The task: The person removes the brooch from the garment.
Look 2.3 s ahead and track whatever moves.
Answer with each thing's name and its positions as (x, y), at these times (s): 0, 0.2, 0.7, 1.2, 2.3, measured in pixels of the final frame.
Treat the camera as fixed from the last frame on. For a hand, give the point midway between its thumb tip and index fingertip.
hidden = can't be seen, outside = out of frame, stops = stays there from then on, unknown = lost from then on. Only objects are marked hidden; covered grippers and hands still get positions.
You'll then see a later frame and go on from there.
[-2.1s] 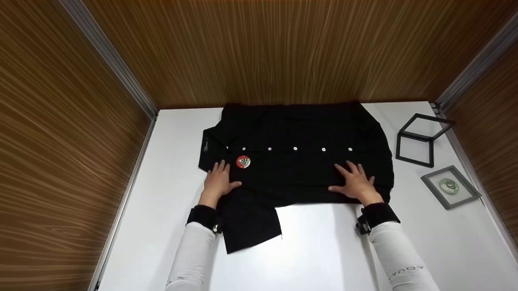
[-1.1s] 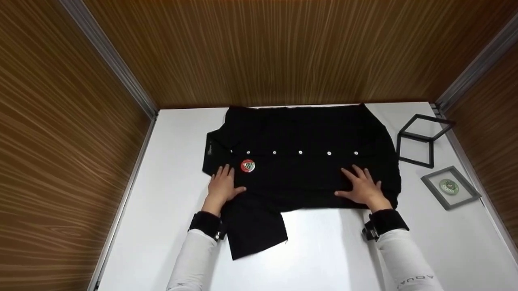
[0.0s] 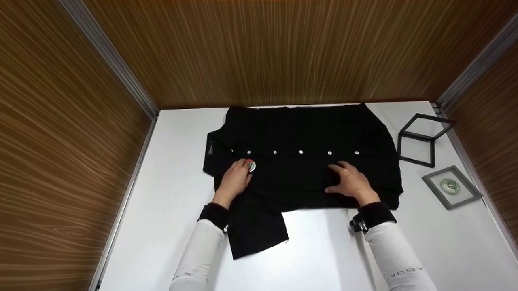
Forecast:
left hand: (254, 167) (254, 168) (256, 167) (258, 163) (248, 157)
right hand: (332, 176) (325, 175) (314, 172) (304, 170) (278, 174)

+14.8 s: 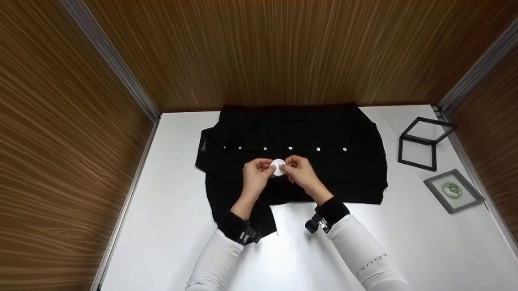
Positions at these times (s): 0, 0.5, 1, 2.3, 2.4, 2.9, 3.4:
round red and white brooch: (278, 167) (278, 168) (276, 168) (292, 168) (296, 168) (325, 163) (365, 159)
left hand: (278, 162) (278, 163) (275, 162) (286, 172) (286, 172) (274, 176) (268, 178)
right hand: (287, 165) (287, 166) (287, 164) (302, 166) (305, 165) (334, 162) (373, 160)

